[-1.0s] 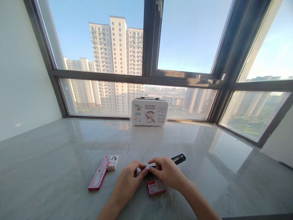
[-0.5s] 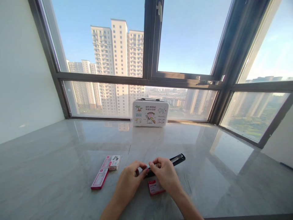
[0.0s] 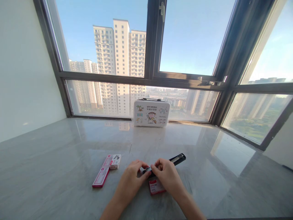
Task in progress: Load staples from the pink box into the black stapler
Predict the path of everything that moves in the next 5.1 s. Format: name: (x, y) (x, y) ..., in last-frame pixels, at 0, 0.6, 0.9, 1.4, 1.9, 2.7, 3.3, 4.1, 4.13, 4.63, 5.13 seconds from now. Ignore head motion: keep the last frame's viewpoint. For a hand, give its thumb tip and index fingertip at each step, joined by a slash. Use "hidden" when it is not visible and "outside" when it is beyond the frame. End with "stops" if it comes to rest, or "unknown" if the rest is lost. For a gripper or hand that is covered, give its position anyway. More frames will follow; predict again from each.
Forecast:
black stapler: (165, 166) (164, 171) (154, 171) (170, 171) (170, 181) (160, 180) stops
pink staple box: (157, 186) (157, 186) (157, 186) (161, 189) (149, 192) (152, 200) stops
pink box with white label: (101, 177) (101, 177) (101, 177) (101, 177) (101, 177) (103, 184) (155, 190) (152, 193) stops
pink box with white label: (108, 161) (108, 161) (108, 161) (108, 161) (108, 161) (108, 161) (108, 161) (109, 192) (113, 192) (154, 184) (153, 185)
left hand: (150, 172)/(149, 169) (152, 177)/(152, 172) (152, 177)/(152, 173) (152, 188)/(169, 182) (150, 206)/(150, 179) (100, 194)/(103, 181) (160, 211)/(159, 176) (110, 200)/(110, 189) (115, 200)/(115, 186) (164, 209)/(159, 173) (123, 158)/(115, 169)
right hand: (153, 165)/(155, 170) (179, 163)/(176, 166) (154, 170)/(157, 169) (167, 166)/(173, 173) (170, 177)/(163, 180) (161, 179)/(160, 173) (161, 180)/(159, 175) (161, 179)/(160, 173) (161, 179)/(160, 173) (162, 180)/(159, 174) (156, 203)/(160, 177)

